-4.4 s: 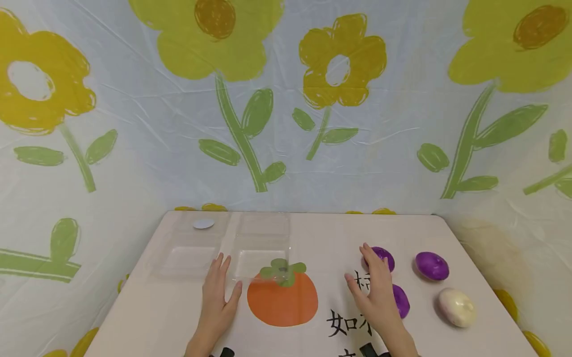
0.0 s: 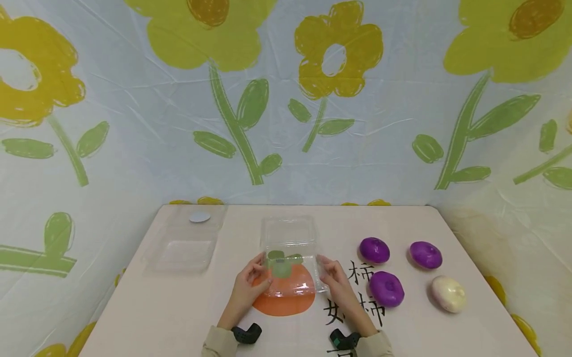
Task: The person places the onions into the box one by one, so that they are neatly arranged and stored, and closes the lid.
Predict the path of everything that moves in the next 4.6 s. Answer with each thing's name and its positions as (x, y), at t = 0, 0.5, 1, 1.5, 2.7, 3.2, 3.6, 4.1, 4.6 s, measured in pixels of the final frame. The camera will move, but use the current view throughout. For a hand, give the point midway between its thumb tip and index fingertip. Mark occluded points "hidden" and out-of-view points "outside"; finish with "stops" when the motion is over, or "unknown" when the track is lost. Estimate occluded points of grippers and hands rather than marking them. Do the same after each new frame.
right hand: (323, 275) (328, 282) (328, 281) (334, 271) (403, 272) (391, 285) (389, 286) (389, 283) (389, 280)

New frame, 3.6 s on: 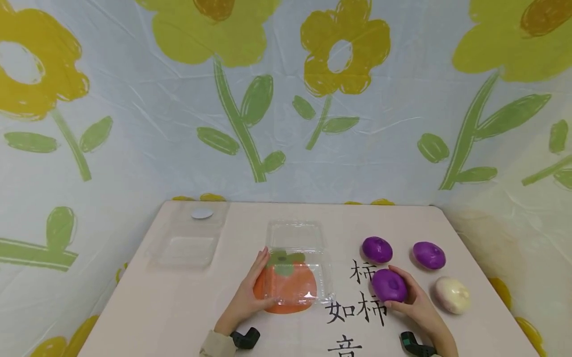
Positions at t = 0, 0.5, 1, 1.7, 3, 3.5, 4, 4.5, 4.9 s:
larger purple onion: (389, 287) (388, 285) (389, 282) (380, 270) (320, 255) (294, 260) (286, 267) (284, 270) (283, 271)
right hand: (392, 286) (392, 283) (392, 280) (381, 267) (320, 255) (292, 259) (284, 267) (281, 271) (282, 274)

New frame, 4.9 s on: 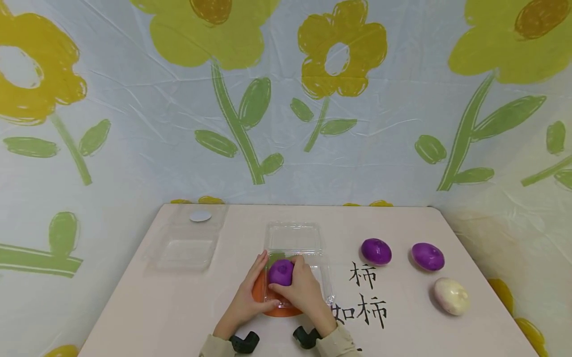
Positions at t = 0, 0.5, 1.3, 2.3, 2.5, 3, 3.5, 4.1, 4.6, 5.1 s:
right hand: (281, 276) (281, 276) (285, 271) (362, 241) (386, 239) (393, 244) (385, 250) (382, 251) unknown

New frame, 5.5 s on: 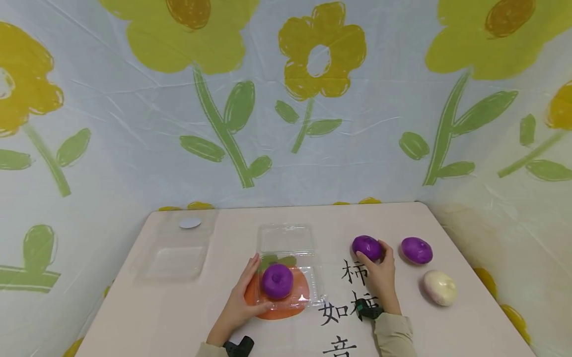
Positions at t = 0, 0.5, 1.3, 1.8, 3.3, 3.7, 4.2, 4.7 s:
dark purple onion: (367, 249) (368, 245) (360, 232) (337, 247) (306, 283) stops
right hand: (373, 247) (374, 244) (366, 230) (341, 248) (305, 281) (311, 272) (323, 255) (320, 254)

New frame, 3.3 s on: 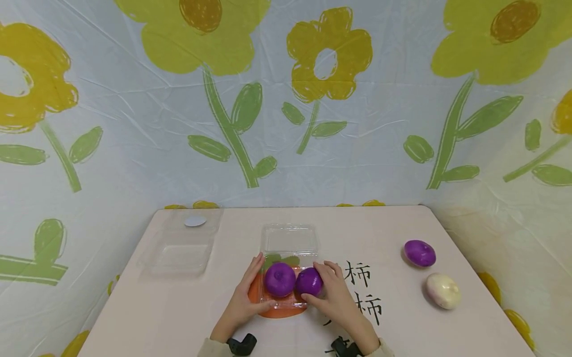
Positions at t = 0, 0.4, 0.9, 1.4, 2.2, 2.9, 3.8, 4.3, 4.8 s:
right hand: (308, 281) (314, 272) (327, 255) (323, 255) (323, 255) (323, 254) (323, 255) stops

